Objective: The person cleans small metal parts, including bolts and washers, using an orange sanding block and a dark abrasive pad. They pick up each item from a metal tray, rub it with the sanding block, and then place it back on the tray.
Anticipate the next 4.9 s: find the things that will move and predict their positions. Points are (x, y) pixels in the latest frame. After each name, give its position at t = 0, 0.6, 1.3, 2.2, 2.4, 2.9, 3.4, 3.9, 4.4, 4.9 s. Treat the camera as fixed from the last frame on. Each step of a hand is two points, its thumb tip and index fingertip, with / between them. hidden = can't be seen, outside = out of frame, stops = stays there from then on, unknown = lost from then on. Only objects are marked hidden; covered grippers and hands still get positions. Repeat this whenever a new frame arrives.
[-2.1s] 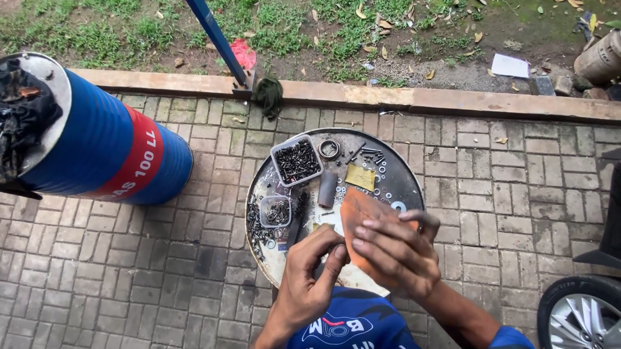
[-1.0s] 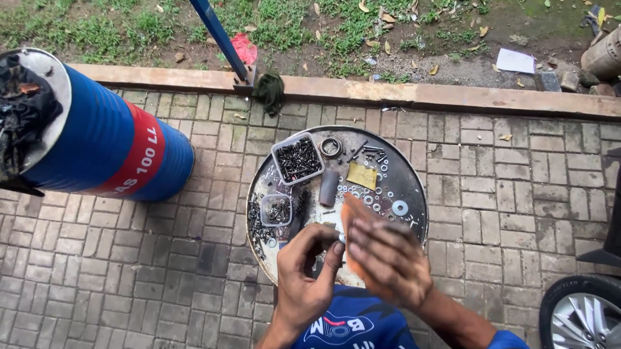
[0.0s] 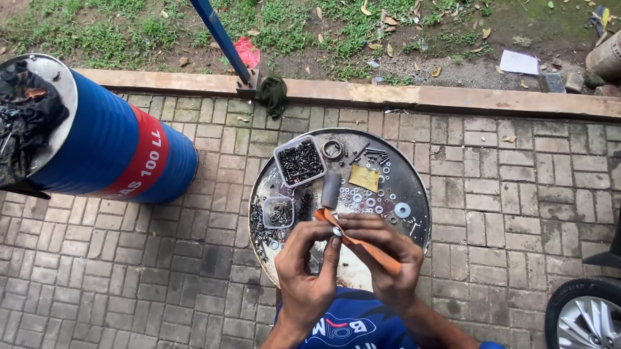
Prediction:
orange sandpaper: (361, 242) (364, 242) (361, 248) (361, 230) (358, 234) (358, 235) (355, 235) (353, 234) (355, 235) (349, 243)
small bolt with silver washer: (337, 232) (343, 235) (342, 240) (345, 249) (343, 250) (340, 247) (337, 244) hidden hidden hidden
left hand: (334, 238)/(336, 236) (340, 241)/(343, 234) (340, 245)/(343, 242) (341, 252)/(347, 259) (341, 250)/(348, 257) (337, 246)/(345, 263) (334, 242)/(345, 254) (328, 249)/(343, 249) (326, 250)/(340, 252) (328, 255)/(335, 260)
right hand: (353, 243)/(348, 236) (358, 242)/(358, 236) (354, 250)/(356, 243) (349, 270)/(351, 267) (349, 277)/(349, 272) (349, 282)/(347, 274) (347, 280)/(347, 272) (343, 278)/(344, 273) (346, 274)/(344, 270) (342, 282)/(341, 279)

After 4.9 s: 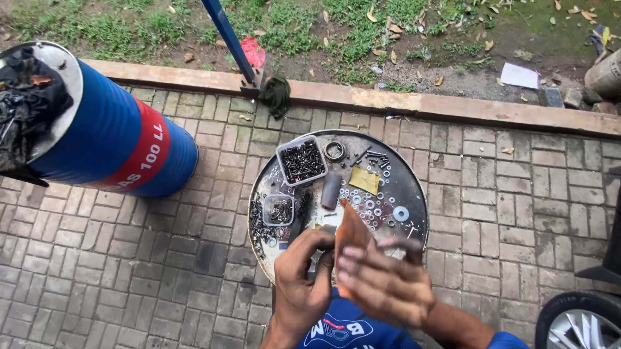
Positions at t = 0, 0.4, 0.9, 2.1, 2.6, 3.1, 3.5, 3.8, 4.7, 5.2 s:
orange sandpaper: (350, 237) (352, 219) (346, 226) (339, 237) (343, 233) (339, 233) (339, 233) (338, 227) (343, 235) (344, 232)
small bolt with silver washer: hidden (338, 246) hidden (330, 269) (330, 267) (329, 266) (329, 264) stops
left hand: (328, 248)/(336, 252) (328, 247)/(334, 249) (317, 249)/(333, 246) (317, 269)/(327, 270) (313, 267)/(326, 267) (312, 262)/(325, 263) (310, 261)/(323, 261) (309, 260)/(323, 259) (310, 265)/(328, 263) (322, 265)/(333, 267)
right hand: (342, 275)/(341, 271) (341, 264)/(342, 263) (335, 269)/(335, 267) (332, 279)/(333, 283) (334, 280)/(334, 282) (331, 277)/(331, 280) (329, 277)/(328, 276) (332, 271)/(332, 266) (337, 276)/(333, 274) (337, 276)/(334, 273)

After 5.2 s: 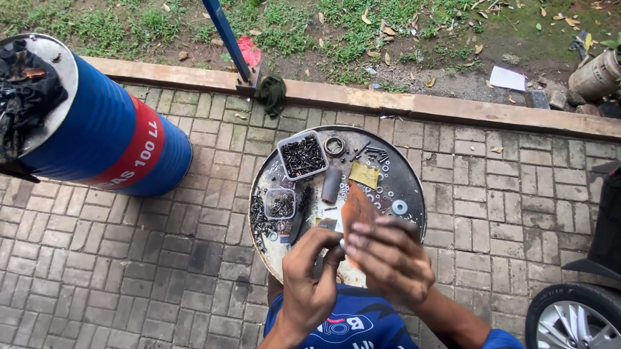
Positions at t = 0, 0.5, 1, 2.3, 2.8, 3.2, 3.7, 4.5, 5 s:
left hand: (334, 248)/(345, 250) (345, 244)/(348, 252) (344, 243)/(348, 253) (340, 243)/(341, 247) (333, 244)/(343, 246) (334, 247)/(346, 246) (340, 244)/(345, 249) (342, 248)/(347, 259) (337, 249)/(341, 268)
right hand: (349, 258)/(347, 255) (358, 257)/(352, 253) (353, 263)/(350, 257) (347, 267)/(351, 261) (349, 267)/(349, 263) (351, 264)/(352, 260) (354, 261)/(354, 256) (353, 267)/(352, 260) (353, 270)/(353, 261)

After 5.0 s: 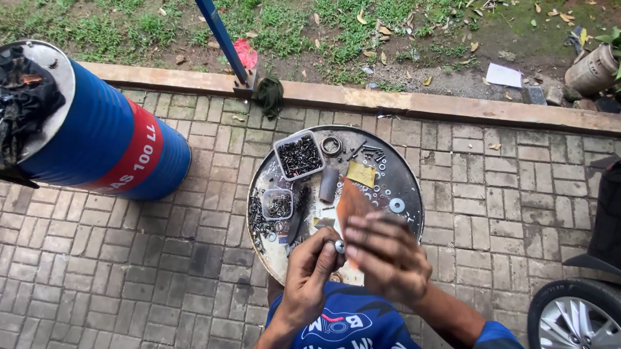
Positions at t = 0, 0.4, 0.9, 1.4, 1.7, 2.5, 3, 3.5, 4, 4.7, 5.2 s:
orange sandpaper: (351, 211) (347, 228) (346, 226) (342, 234) (343, 224) (357, 251) (353, 255) stops
small bolt with silver washer: (340, 246) hidden hidden hidden (333, 253) (259, 238) (245, 210) (250, 206) hidden hidden hidden
small clear plastic tub of hardware: (277, 204) (277, 204) (277, 204) (277, 204) (277, 204) (277, 204) (277, 204) (277, 204) (277, 204) (291, 196) (291, 196)
left hand: (331, 246)/(336, 265) (331, 245)/(339, 257) (322, 245)/(337, 245) (319, 249)/(336, 248) (315, 256)/(330, 256) (260, 241)/(255, 240) (246, 212)/(243, 209) (253, 206)/(252, 204) (259, 207)/(257, 204) (267, 199)/(266, 195) (271, 213)/(269, 211)
right hand: (347, 266)/(347, 257) (342, 276)/(342, 273) (340, 273)/(339, 268) (339, 282)/(336, 277) (337, 278)/(336, 276) (359, 227)/(361, 225) (361, 233)/(367, 233) (355, 235)/(369, 235) (355, 237)/(369, 238) stops

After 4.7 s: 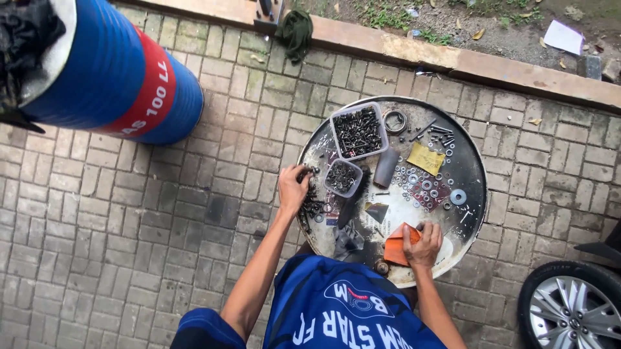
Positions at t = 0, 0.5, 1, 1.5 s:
left hand: (312, 175)/(312, 171) (313, 189)/(311, 187) (316, 184)/(311, 178) (334, 149)/(335, 147)

